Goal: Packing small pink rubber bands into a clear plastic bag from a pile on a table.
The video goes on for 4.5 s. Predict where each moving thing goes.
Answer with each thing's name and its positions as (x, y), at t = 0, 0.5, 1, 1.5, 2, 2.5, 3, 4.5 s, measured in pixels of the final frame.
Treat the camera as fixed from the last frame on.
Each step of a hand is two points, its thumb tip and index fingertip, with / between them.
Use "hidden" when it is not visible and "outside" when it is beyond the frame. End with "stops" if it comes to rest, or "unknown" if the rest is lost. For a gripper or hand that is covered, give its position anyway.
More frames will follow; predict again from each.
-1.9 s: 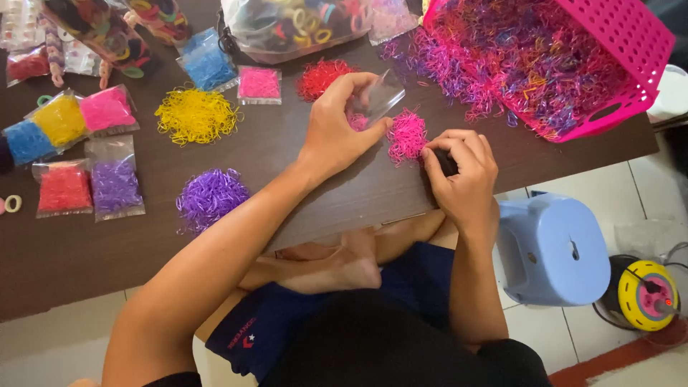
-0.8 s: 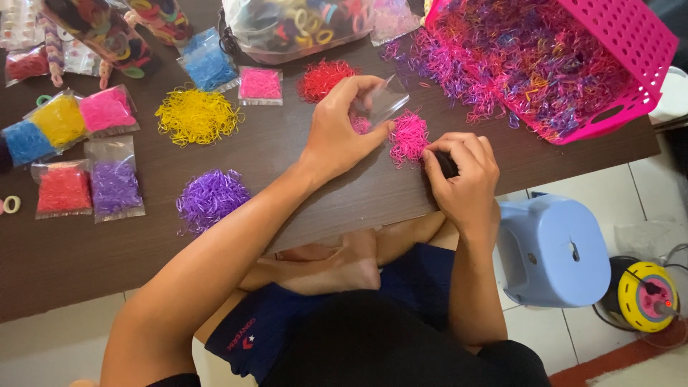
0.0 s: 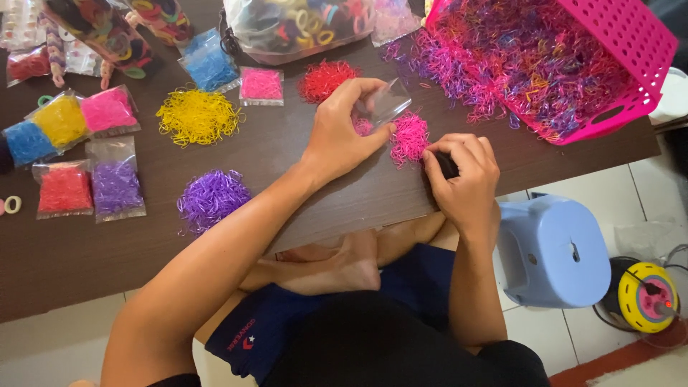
clear plastic bag with pink rubber bands: (381, 106) (381, 107) (381, 110) (383, 113) (384, 116) (385, 122) (386, 125) (389, 131)
left hand: (392, 129)/(384, 89) (394, 129)/(385, 91) (396, 132)/(387, 96) (395, 134)/(388, 100) (393, 136)/(390, 103) (390, 142)/(390, 110) (389, 145)/(391, 113) (389, 151)/(393, 121)

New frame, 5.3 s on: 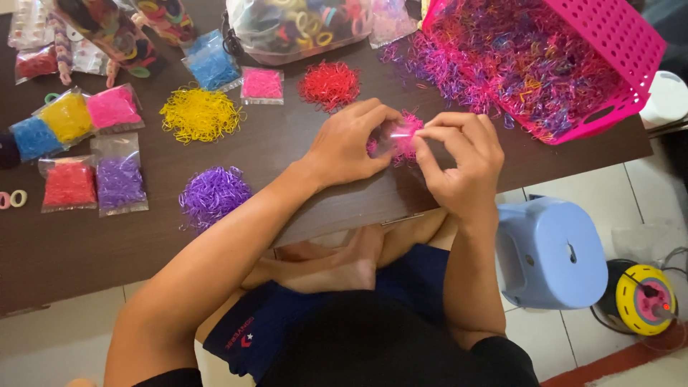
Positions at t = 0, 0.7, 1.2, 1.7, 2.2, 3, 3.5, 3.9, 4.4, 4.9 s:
clear plastic bag with pink rubber bands: (393, 138) (361, 90) (369, 96) (373, 101) (381, 114) (389, 133) (390, 144) stops
left hand: (388, 157)/(397, 123) (386, 119)/(372, 78) (386, 123)/(375, 81) (386, 128)/(378, 88) (386, 137)/(384, 96) (392, 156)/(399, 108) (393, 169)/(406, 117) (390, 168)/(407, 120) (388, 169)/(409, 128) (390, 166)/(408, 129)
right hand: (411, 132)/(417, 133) (434, 167)/(437, 139) (431, 154)/(434, 150) (433, 153)/(436, 150) (433, 150)/(434, 148) (409, 147)/(414, 134) (387, 155)/(383, 139) (381, 158)/(390, 155) (390, 146)/(384, 144) (366, 155)/(373, 148)

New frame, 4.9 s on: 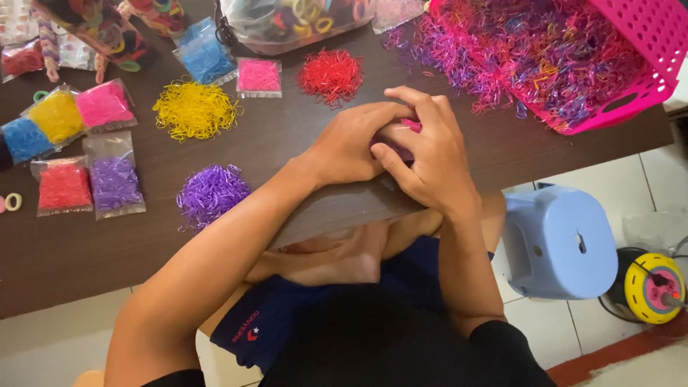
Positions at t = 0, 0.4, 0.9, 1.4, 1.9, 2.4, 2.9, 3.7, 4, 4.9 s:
clear plastic bag with pink rubber bands: (393, 138) (397, 138) (401, 130) (401, 134) (384, 109) (383, 110) (384, 109) (380, 105) (372, 92) (345, 70)
left hand: (394, 157)/(413, 118) (390, 161)/(415, 123) (388, 148)/(407, 109) (390, 148)/(404, 113) (374, 127)/(375, 95) (373, 129)/(375, 99) (372, 125)/(376, 98) (368, 126)/(371, 94) (369, 119)/(364, 85) (354, 82)/(336, 61)
right hand: (369, 146)/(376, 138) (389, 132)/(389, 137) (413, 149)/(417, 137) (408, 160)/(403, 143) (453, 143)/(450, 127) (419, 155)/(421, 144) (425, 142)/(427, 139) (452, 122)/(428, 115) (423, 96)/(407, 82) (396, 121)/(391, 115)

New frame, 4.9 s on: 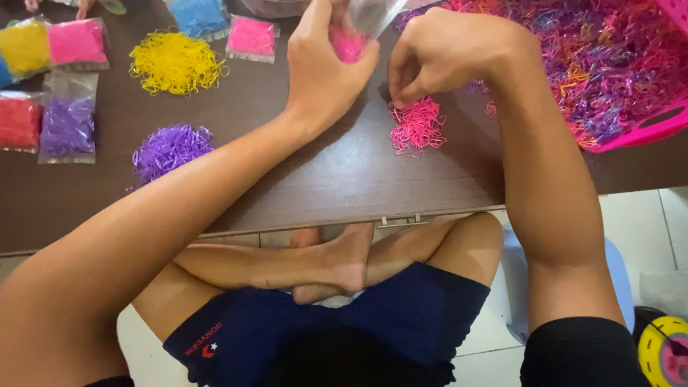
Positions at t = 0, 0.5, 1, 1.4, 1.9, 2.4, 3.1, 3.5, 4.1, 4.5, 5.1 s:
clear plastic bag with pink rubber bands: (360, 26) (353, 30) (380, 27) (383, 36) (368, 58) (366, 75) (357, 86) (364, 79) outside outside (345, 2)
pinch of pink rubber bands: hidden hidden hidden hidden hidden hidden hidden hidden hidden (398, 103) (399, 88)
left hand: (368, 45)/(350, 10) (359, 35)/(343, 9) (366, 55)/(365, 2) (386, 85)/(387, 28) (352, 96)/(417, 60) (344, 93)/(386, 84) (341, 93)/(388, 81) (346, 91)/(387, 82) (341, 19)/outside outside (357, 22)/(350, 10)
right hand: (410, 104)/(405, 98) (413, 85)/(406, 85) outside (411, 3)/outside (429, 45)/(394, 38) (388, 80)/(370, 79) (369, 75)/(366, 85) (371, 54)/(368, 81) (403, 103)/(407, 85) (412, 96)/(400, 95) (409, 87)/(401, 87)

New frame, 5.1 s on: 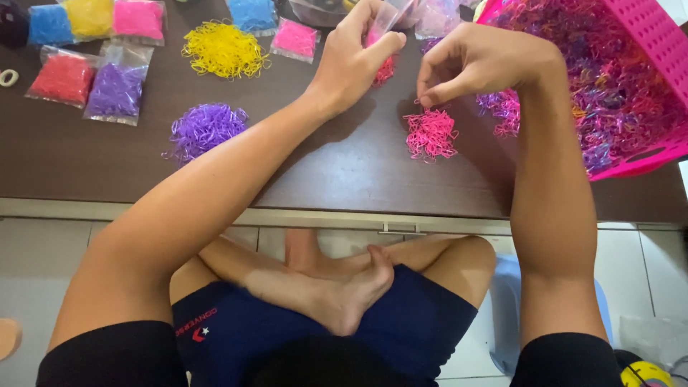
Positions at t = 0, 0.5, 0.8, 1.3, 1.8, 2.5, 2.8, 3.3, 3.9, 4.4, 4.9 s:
clear plastic bag with pink rubber bands: (387, 24) (412, 39) (414, 47) (414, 47) (415, 44) (416, 47) (412, 43) (422, 44) (417, 39) (410, 36) (363, 18)
pinch of pink rubber bands: (423, 103) (471, 21) (450, 23) hidden hidden hidden hidden hidden hidden hidden hidden
left hand: (395, 41)/(389, 31) (400, 69)/(395, 35) (405, 78)/(399, 42) (406, 76)/(399, 34) (407, 69)/(402, 23) (414, 73)/(405, 26) (433, 74)/(412, 12) (411, 51)/(411, 20) (410, 45)/(409, 16) (432, 86)/outside (385, 30)/(366, 2)
right hand: (432, 103)/(424, 103) (477, 15)/(477, 0) (457, 22)/(456, 4) (448, 37)/(450, 17) (451, 36)/(456, 14) (419, 83)/(404, 66) (437, 31)/(419, 30) (448, 23)/(419, 24) (445, 16)/(419, 30) (443, 26)/(428, 43) (446, 49)/(442, 33)

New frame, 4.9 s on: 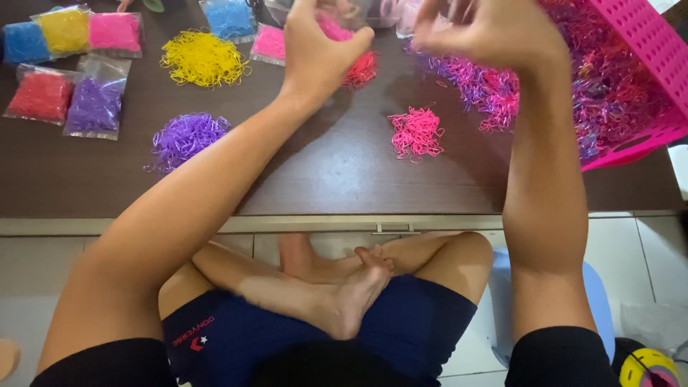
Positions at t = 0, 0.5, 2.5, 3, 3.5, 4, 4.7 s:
clear plastic bag with pink rubber bands: (340, 19) (335, 18) (380, 40) (379, 42) (381, 46) (382, 48) (381, 57)
left hand: (363, 30)/(342, 4) (359, 22)/(333, 17) (380, 73)/(380, 2) (396, 68)/(388, 3) (386, 53)/(386, 23) (387, 52)/(385, 21) (382, 83)/(391, 5)
right hand: (423, 46)/(418, 30) (406, 126)/(392, 122) (414, 11)/(416, 10) (406, 29)/(379, 40) (410, 26)/(378, 37) (409, 14)/(383, 21) (400, 15)/(380, 39)

